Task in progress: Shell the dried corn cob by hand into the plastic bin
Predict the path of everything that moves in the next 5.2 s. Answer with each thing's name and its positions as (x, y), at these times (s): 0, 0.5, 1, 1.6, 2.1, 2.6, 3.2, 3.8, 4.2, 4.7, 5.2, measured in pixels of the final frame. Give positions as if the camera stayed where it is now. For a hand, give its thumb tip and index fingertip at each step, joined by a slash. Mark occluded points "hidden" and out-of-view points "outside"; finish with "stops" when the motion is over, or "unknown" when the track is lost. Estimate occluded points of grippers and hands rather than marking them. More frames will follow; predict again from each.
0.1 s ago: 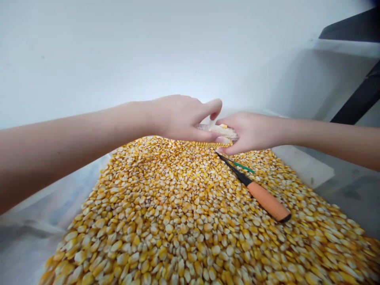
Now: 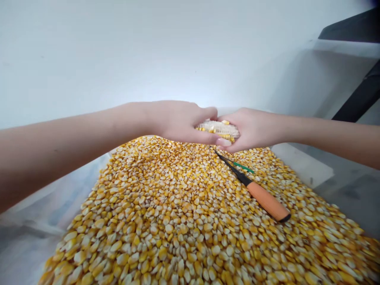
dried corn cob: (220, 131) (218, 137) (219, 135) (219, 138) (221, 138) (221, 133) (223, 132) (224, 126) (227, 125) (229, 121) (228, 127)
left hand: (222, 140)/(210, 129) (224, 134)/(211, 139) (221, 134)/(210, 125) (219, 136)/(206, 142) (212, 123)/(205, 122) (209, 146)/(197, 141) (213, 131)/(203, 137) (217, 117)/(209, 130) (216, 113)/(216, 126) (219, 109)/(217, 119) (219, 121)/(207, 126)

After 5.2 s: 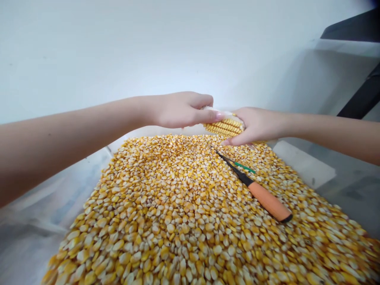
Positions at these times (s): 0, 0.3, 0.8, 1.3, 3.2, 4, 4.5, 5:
dried corn cob: (230, 125) (229, 126) (225, 130) (224, 135) (219, 136) (219, 133) stops
left hand: (221, 119)/(209, 124) (220, 121)/(206, 123) (226, 141)/(208, 134) (231, 136)/(209, 134) (229, 144)/(214, 141) (225, 144)/(215, 140) (222, 121)/(214, 132) (229, 138)/(207, 139)
right hand: (226, 145)/(222, 137) (228, 144)/(224, 136) (225, 151)/(224, 143) (225, 152)/(225, 145) (232, 158)/(223, 147) (228, 153)/(226, 142) (228, 149)/(223, 137) (225, 153)/(224, 145)

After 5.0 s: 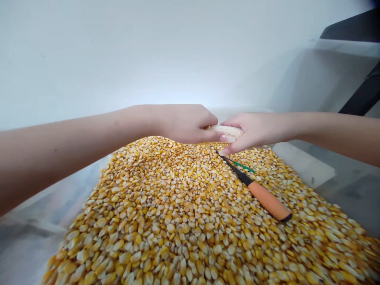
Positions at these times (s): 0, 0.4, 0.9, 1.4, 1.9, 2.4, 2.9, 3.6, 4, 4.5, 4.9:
dried corn cob: (218, 133) (218, 137) (219, 132) (220, 130) (221, 126) (220, 127) (221, 127) (223, 127) (223, 132) (225, 132) (223, 135)
left hand: (228, 140)/(206, 141) (230, 133)/(209, 140) (223, 140)/(207, 139) (222, 131)/(215, 125) (215, 136)/(209, 124) (219, 120)/(208, 124) (210, 140)/(198, 132) (214, 136)/(199, 136) (209, 147)/(195, 144) (215, 146)/(197, 146) (211, 156)/(197, 148)
right hand: (224, 155)/(223, 146) (225, 154)/(219, 143) (225, 151)/(228, 142) (228, 148)/(225, 139) (229, 146)/(226, 136) (231, 144)/(225, 135) (234, 144)/(231, 136) (238, 142)/(234, 135) (239, 144)/(236, 136) (244, 141)/(237, 138) (244, 144)/(237, 137)

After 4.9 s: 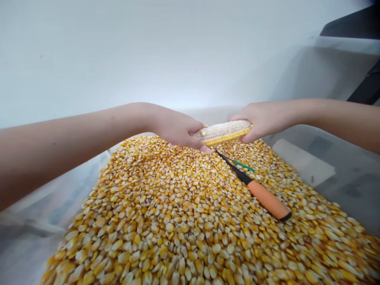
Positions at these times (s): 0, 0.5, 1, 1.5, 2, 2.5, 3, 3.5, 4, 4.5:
dried corn cob: (223, 133) (224, 141) (223, 144) (219, 141) (213, 144) (209, 147) (209, 140) (207, 139) (210, 144) (212, 145)
left hand: (211, 154)/(197, 146) (208, 160)/(198, 158) (205, 168)/(194, 161) (199, 163)/(195, 156) (191, 163)/(200, 152) (189, 164)/(196, 155) (194, 156)/(196, 141) (192, 152)/(201, 138) (199, 161)/(200, 143) (202, 160)/(195, 150)
right hand: (244, 142)/(237, 135) (246, 146)/(238, 141) (248, 146)/(238, 142) (240, 152)/(234, 143) (227, 162)/(218, 148) (225, 158)/(206, 140) (220, 144)/(204, 135) (213, 154)/(206, 131) (216, 156)/(206, 140) (222, 161)/(209, 138)

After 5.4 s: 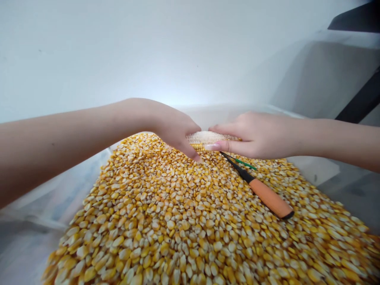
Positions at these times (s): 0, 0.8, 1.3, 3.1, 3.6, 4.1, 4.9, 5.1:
dried corn cob: (207, 141) (208, 142) (206, 142) (206, 147) (206, 147) (208, 149) stops
left hand: (196, 159)/(192, 146) (191, 155)/(193, 144) (188, 158)/(188, 146) (180, 155)/(186, 145) (186, 158)/(187, 147) (186, 156)/(189, 147) stops
right hand: (216, 150)/(217, 144) (219, 157)/(204, 137) (217, 149)/(201, 139) (218, 154)/(200, 139) (217, 164)/(200, 141) (222, 161)/(200, 147) (229, 176)/(199, 147) (227, 173)/(202, 147)

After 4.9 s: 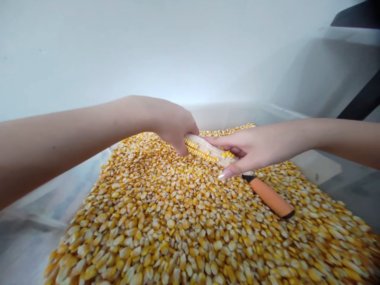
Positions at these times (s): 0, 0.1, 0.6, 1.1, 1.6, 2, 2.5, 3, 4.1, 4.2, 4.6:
dried corn cob: (208, 151) (208, 151) (209, 150) (211, 149) (209, 137) (207, 135) (207, 134) (207, 132) (207, 132) (208, 132) (211, 127)
left hand: (186, 156)/(189, 145) (188, 154)/(190, 144) (190, 154)/(191, 144) (187, 151)/(192, 140) (187, 141)/(189, 127) (192, 139)/(189, 121) (195, 143)/(187, 132) (199, 143)/(186, 134) (196, 147)/(192, 138) (199, 146)/(196, 137) (206, 144)/(205, 132)
right hand: (229, 175)/(199, 146) (227, 173)/(202, 146) (227, 170)/(200, 145) (229, 158)/(206, 136) (224, 142)/(205, 127) (220, 141)/(200, 122) (215, 151)/(199, 133) (216, 146)/(203, 130) (211, 144)/(213, 144) (210, 149)/(210, 143) (208, 141)/(210, 140)

